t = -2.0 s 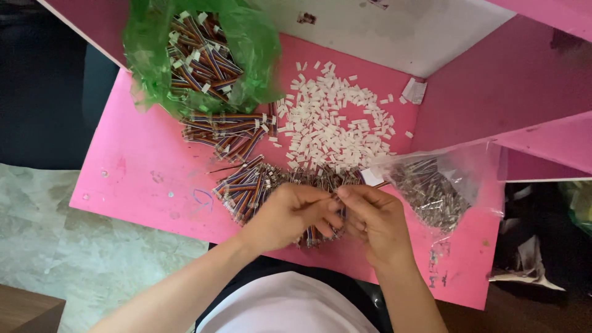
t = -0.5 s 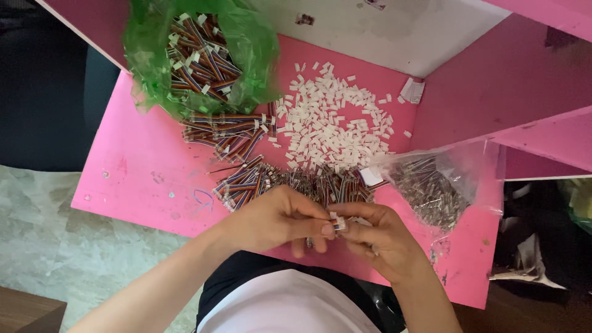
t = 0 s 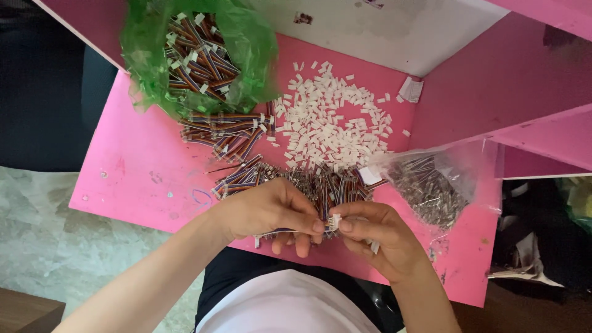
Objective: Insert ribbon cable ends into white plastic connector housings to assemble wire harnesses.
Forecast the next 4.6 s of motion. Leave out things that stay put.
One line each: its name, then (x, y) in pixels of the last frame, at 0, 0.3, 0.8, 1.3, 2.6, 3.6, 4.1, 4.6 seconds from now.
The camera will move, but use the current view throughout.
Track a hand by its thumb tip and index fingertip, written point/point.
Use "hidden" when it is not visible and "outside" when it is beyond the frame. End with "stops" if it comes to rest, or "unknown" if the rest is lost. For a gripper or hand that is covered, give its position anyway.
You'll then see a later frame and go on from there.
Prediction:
multicolored ribbon cable: (298, 229) (298, 226) (305, 224) (306, 220) (311, 211) hidden hidden hidden
multicolored ribbon cable: hidden hidden hidden hidden hidden hidden (328, 211) (323, 195)
white connector housing: (335, 222) (335, 222) (334, 221) (332, 217) (327, 211) hidden hidden hidden
handful of white connector housings: (374, 246) (375, 247) (372, 245) (366, 221) (355, 220) hidden hidden hidden
left hand: (319, 228)/(316, 241) (320, 224)/(315, 235) (319, 227)/(317, 236) (321, 222)/(317, 229) (309, 216)/(308, 221) (268, 155)/(265, 127) (324, 204)/(320, 206) (316, 202)/(311, 204)
right hand: (348, 226)/(336, 214) (347, 227)/(337, 216) (347, 223)/(335, 214) (339, 224)/(333, 212) (329, 215)/(327, 208) (347, 225)/(366, 223) (338, 213)/(332, 223) (318, 217)/(310, 219)

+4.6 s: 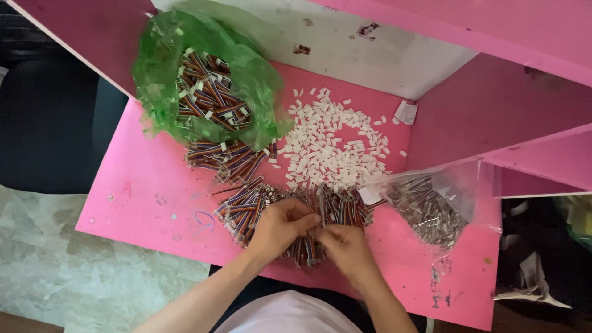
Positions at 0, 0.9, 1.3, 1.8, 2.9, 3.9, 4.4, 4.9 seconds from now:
multicolored ribbon cable: (322, 213) (312, 210) (313, 250) (297, 239) (294, 244) (293, 247) (284, 245) (294, 244)
white connector housing: hidden hidden hidden (324, 210) (322, 236) stops
handful of white connector housings: hidden hidden hidden (350, 240) (361, 263) stops
left hand: (315, 220)/(310, 222) (314, 212)/(325, 214) (323, 228)/(334, 234) (317, 220)/(326, 227) (310, 241)/(316, 248) (311, 245)/(310, 254) (309, 240)/(312, 252) (312, 245)/(309, 253)
right hand: (317, 235)/(309, 237) (314, 237)/(306, 241) (346, 215)/(328, 214) (343, 210)/(326, 204) (333, 241)/(323, 234) stops

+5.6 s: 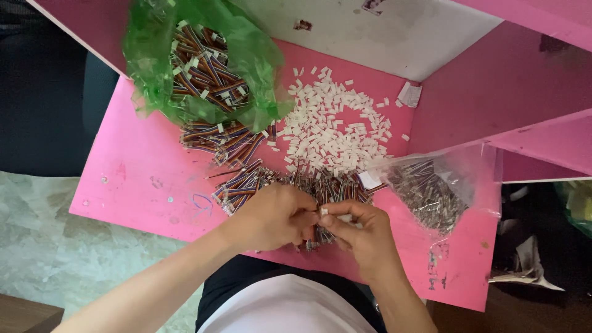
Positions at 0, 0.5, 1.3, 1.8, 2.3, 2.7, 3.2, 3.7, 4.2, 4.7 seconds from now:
multicolored ribbon cable: (305, 216) (304, 213) (195, 179) stops
multicolored ribbon cable: hidden hidden hidden hidden (306, 188) (300, 214) (321, 213) (325, 216) (293, 225) (301, 233)
white connector housing: (324, 212) (321, 213) (191, 201) stops
white connector housing: hidden hidden hidden hidden hidden hidden hidden hidden (317, 204) (322, 237)
handful of white connector housings: (348, 220) (343, 220) (343, 222) (344, 223) hidden hidden hidden hidden (349, 239) (351, 251)
left hand: (314, 221)/(308, 229) (306, 217)/(301, 226) (302, 167)/(281, 149) (299, 196)/(304, 169) (310, 203)/(320, 207) (301, 192)/(313, 196) (312, 205)/(320, 211) (314, 211)/(321, 211) (304, 209)/(315, 209) (309, 239)/(315, 246)
right hand: (326, 221)/(323, 212) (320, 222)/(318, 212) (337, 198)/(327, 204) (337, 187)/(317, 210) (315, 211)/(317, 226) (333, 208)/(318, 213) (327, 194)/(313, 197) (330, 195)/(325, 201) (336, 209)/(325, 195) (326, 233)/(310, 222)

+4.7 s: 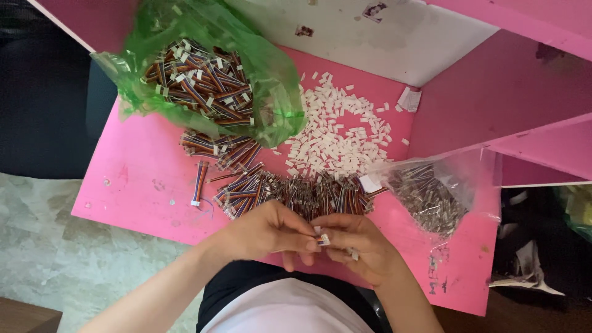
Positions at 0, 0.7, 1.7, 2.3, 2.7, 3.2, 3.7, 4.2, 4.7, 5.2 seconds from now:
multicolored ribbon cable: (303, 235) (281, 235) (298, 227) (301, 227) (306, 217) (306, 212) (309, 209) (305, 209) (300, 207) (195, 143)
white connector housing: (324, 240) (321, 226) (320, 225) (321, 225) (324, 214) (317, 211) (319, 209) (316, 209) (311, 205) (214, 145)
left hand: (312, 241)/(318, 247) (304, 230)/(309, 238) (312, 230)/(309, 240) (311, 230)/(304, 235) (314, 222)/(307, 229) (309, 218)/(304, 226) (310, 216)/(296, 215) (304, 217)/(294, 216) (304, 217)/(295, 218) (278, 182)/(276, 171)
right hand: (328, 235)/(312, 224) (332, 227)/(322, 218) (329, 225)/(321, 217) (329, 226)/(323, 217) (326, 217)/(325, 211) (322, 216)/(318, 210) (322, 215)/(319, 208) (318, 214)/(315, 206) (314, 211)/(311, 203) (318, 246)/(325, 245)

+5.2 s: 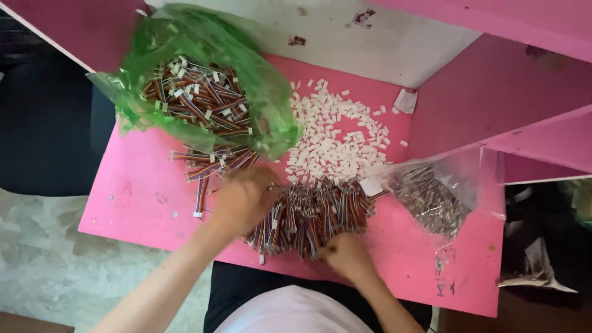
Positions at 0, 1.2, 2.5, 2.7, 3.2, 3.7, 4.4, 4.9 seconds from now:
multicolored ribbon cable: hidden (324, 218) (301, 242) (304, 241) (303, 239) (285, 242) (295, 241) (293, 240)
handful of white connector housings: hidden hidden (353, 239) (345, 227) hidden hidden (352, 246) (353, 239)
left hand: (276, 190)/(275, 179) (328, 203)/(337, 209) (315, 231)/(323, 237) (320, 232)/(326, 240) (315, 244)/(320, 250) (311, 237)/(313, 246) stops
right hand: (321, 252)/(328, 251) (334, 244)/(325, 251) (346, 219)/(337, 208) (337, 232)/(325, 219) (340, 233)/(326, 225) (339, 233)/(326, 226) (340, 230)/(327, 224) (337, 235)/(328, 224)

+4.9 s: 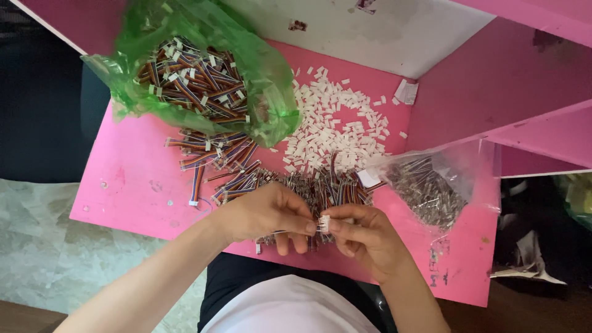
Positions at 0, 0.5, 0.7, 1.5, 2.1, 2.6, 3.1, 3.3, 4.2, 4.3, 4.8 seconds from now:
multicolored ribbon cable: (292, 230) (298, 228) (298, 225) (301, 223) (308, 212) (306, 209) (307, 212) (310, 205) (309, 209) stops
white connector housing: (325, 224) (325, 225) (323, 221) (326, 221) (327, 208) (321, 205) (322, 208) (326, 200) (319, 207) (318, 206) (322, 209)
handful of white connector housings: (352, 230) (352, 223) (352, 220) (349, 221) (349, 218) (343, 213) (344, 216) (345, 209) (339, 214) stops
left hand: (310, 229)/(310, 235) (314, 229)/(311, 237) (311, 223)/(308, 233) (316, 225)/(311, 233) (317, 219)/(315, 231) (313, 211)/(305, 225) (314, 215)/(308, 224) (316, 210)/(310, 202) (307, 215)/(308, 204) (310, 215)/(309, 205) (312, 217)/(313, 206)
right hand: (336, 226)/(327, 215) (335, 225)/(328, 219) (330, 224)/(325, 216) (334, 223)/(328, 217) (331, 215)/(328, 209) (326, 217)/(322, 209) (327, 216)/(322, 209) (329, 209)/(324, 203) (325, 211)/(320, 205) (323, 211)/(319, 205) (327, 213)/(321, 206)

